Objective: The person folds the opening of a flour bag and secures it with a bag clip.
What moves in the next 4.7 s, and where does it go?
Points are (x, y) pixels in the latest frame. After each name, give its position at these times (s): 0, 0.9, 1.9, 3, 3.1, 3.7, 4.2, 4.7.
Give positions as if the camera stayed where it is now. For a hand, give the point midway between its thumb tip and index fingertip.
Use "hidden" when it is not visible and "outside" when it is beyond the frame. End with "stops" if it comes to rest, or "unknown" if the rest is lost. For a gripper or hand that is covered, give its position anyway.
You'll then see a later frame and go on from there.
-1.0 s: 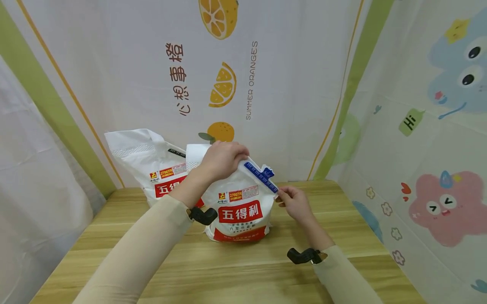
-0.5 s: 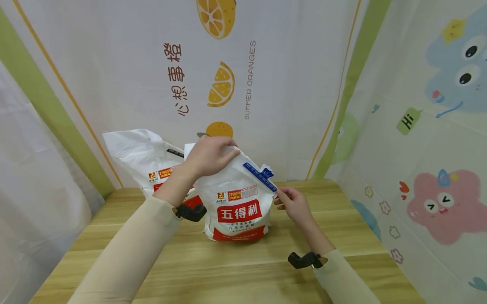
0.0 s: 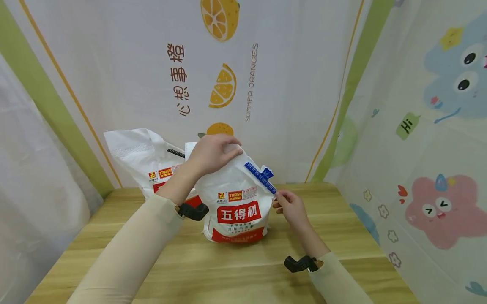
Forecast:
left hand: (236, 149) (217, 148) (189, 152) (196, 187) (196, 191) (210, 199) (218, 203) (219, 204)
right hand: (271, 195) (270, 197) (270, 197) (271, 195) (271, 195) (260, 199) (253, 204) (253, 205)

